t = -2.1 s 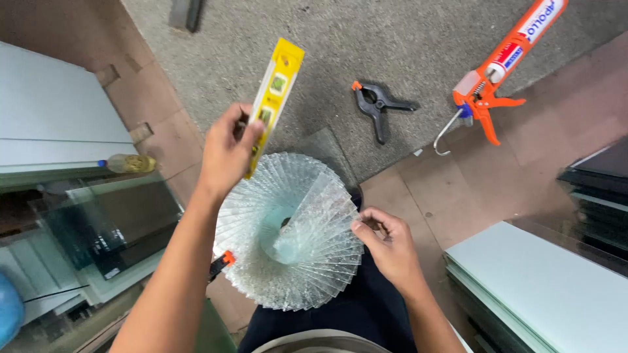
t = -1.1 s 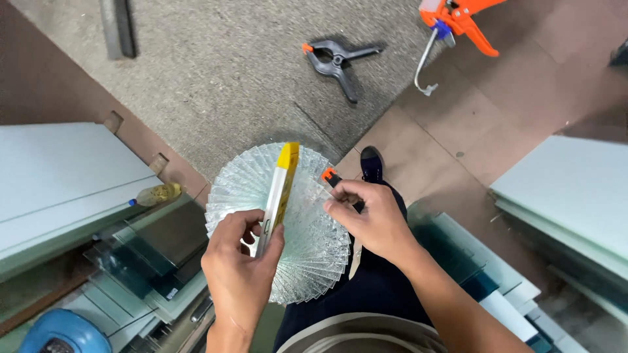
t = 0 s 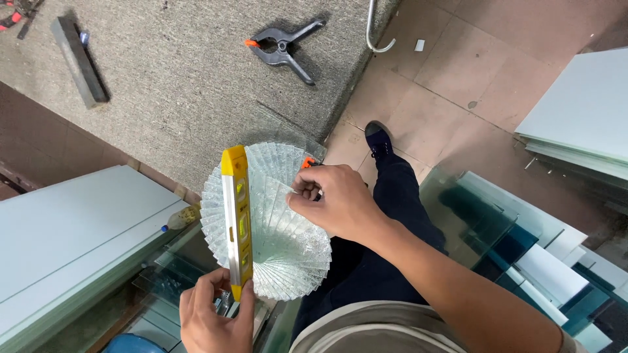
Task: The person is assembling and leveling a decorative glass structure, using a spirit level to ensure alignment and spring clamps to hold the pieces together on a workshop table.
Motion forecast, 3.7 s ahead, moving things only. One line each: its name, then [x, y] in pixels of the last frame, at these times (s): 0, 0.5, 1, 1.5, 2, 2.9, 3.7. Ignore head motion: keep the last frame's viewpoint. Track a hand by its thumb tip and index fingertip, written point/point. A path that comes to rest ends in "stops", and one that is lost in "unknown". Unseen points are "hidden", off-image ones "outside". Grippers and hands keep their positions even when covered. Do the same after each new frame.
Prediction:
yellow spirit level: [237, 223] [238, 223] [237, 224] [238, 223] [237, 223] [225, 218] [150, 127]
left hand: [248, 287]/[232, 277] [245, 288]/[229, 280] [246, 288]/[229, 282] [244, 289]/[227, 282] [245, 288]/[229, 280] [205, 277]/[195, 269] [157, 164]/[152, 157]
right hand: [291, 197]/[304, 204] [291, 197]/[303, 204] [291, 198]/[305, 204] [291, 197]/[305, 204] [291, 197]/[304, 204] [289, 199]/[308, 205] [307, 190]/[314, 174]

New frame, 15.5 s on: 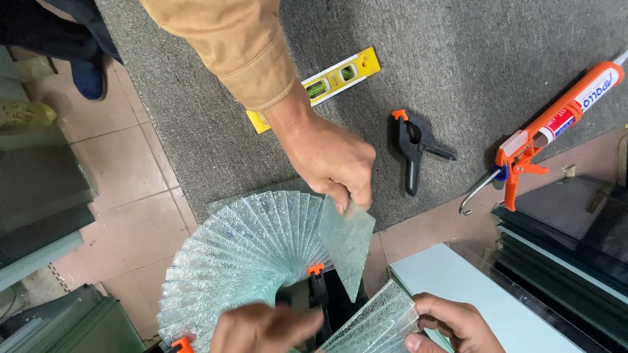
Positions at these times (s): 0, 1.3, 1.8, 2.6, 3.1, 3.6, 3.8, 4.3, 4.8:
triangular textured glass piece: [347, 242] [356, 256] [360, 256] [364, 247] [372, 244] [379, 247] [381, 246] [379, 242] [379, 247]
left hand: [317, 339]/[320, 318] [328, 295]/[388, 227] [340, 289]/[386, 217] [346, 283]/[386, 213] [355, 284]/[400, 215] [366, 291]/[406, 217] [365, 291]/[404, 216] [365, 293]/[404, 220] [362, 294]/[405, 224]
right hand: [402, 332]/[395, 320] [400, 334]/[396, 318] [399, 330]/[391, 318] [398, 331]/[391, 319] [403, 330]/[393, 324] [405, 329]/[392, 326] [399, 328]/[391, 326] [393, 325]/[385, 322] [392, 323]/[387, 323]

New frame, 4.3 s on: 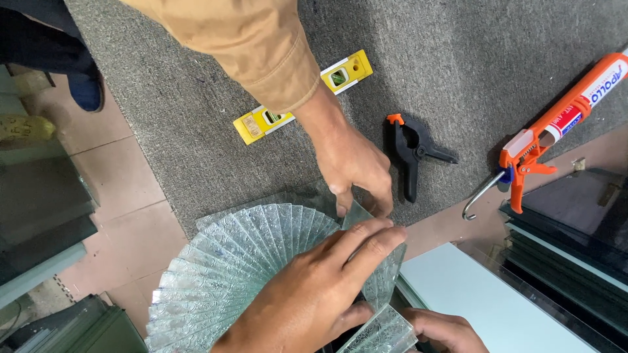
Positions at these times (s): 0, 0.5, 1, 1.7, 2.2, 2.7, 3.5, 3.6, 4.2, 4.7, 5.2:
triangular textured glass piece: [376, 255] [377, 261] [373, 267] [373, 274] [372, 274] [371, 274] [367, 276] [366, 277] [368, 279] [370, 277] [373, 276]
left hand: [362, 314]/[401, 234] [358, 315]/[402, 239] [353, 323]/[397, 246] [347, 328]/[397, 254] [345, 327]/[396, 253] [343, 326]/[395, 252] [342, 331]/[396, 250] [337, 332]/[393, 254] [345, 326]/[400, 257] [345, 328]/[399, 255] [342, 329]/[398, 247]
right hand: [394, 346]/[385, 341] [392, 344]/[388, 343] [400, 338]/[383, 336] [401, 326]/[393, 343] [405, 329]/[397, 343] [404, 330]/[393, 340] [403, 336]/[387, 338] [402, 334]/[384, 337] [394, 336]/[393, 347] stops

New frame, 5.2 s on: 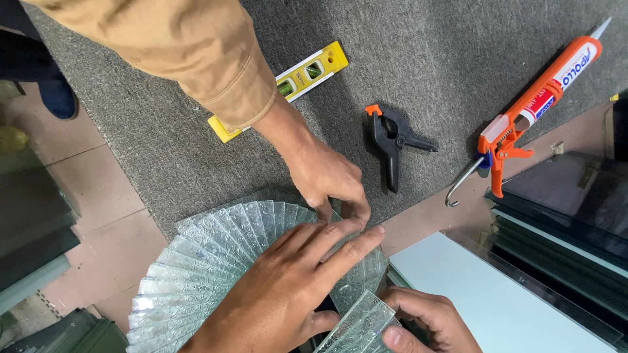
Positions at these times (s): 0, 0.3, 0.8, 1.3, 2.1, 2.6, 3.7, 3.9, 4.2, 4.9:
triangular textured glass piece: [356, 266] [355, 270] [353, 275] [345, 281] [343, 276] [345, 276] [352, 270] [351, 269] [353, 268] [358, 267]
left hand: [330, 322]/[379, 235] [330, 319]/[384, 243] [326, 322]/[379, 255] [311, 334]/[367, 260] [314, 332]/[376, 245] [317, 329]/[378, 252] [328, 323]/[377, 252] [329, 323]/[376, 252] [334, 322]/[379, 255] [334, 322]/[389, 250]
right hand: [380, 321]/[371, 326] [380, 324]/[367, 322] [379, 324]/[372, 332] [379, 326]/[379, 334] [382, 322]/[369, 326] [381, 330]/[384, 339] [371, 340]/[369, 337] [369, 341]/[360, 333] [370, 342]/[353, 329] [372, 336]/[357, 326]

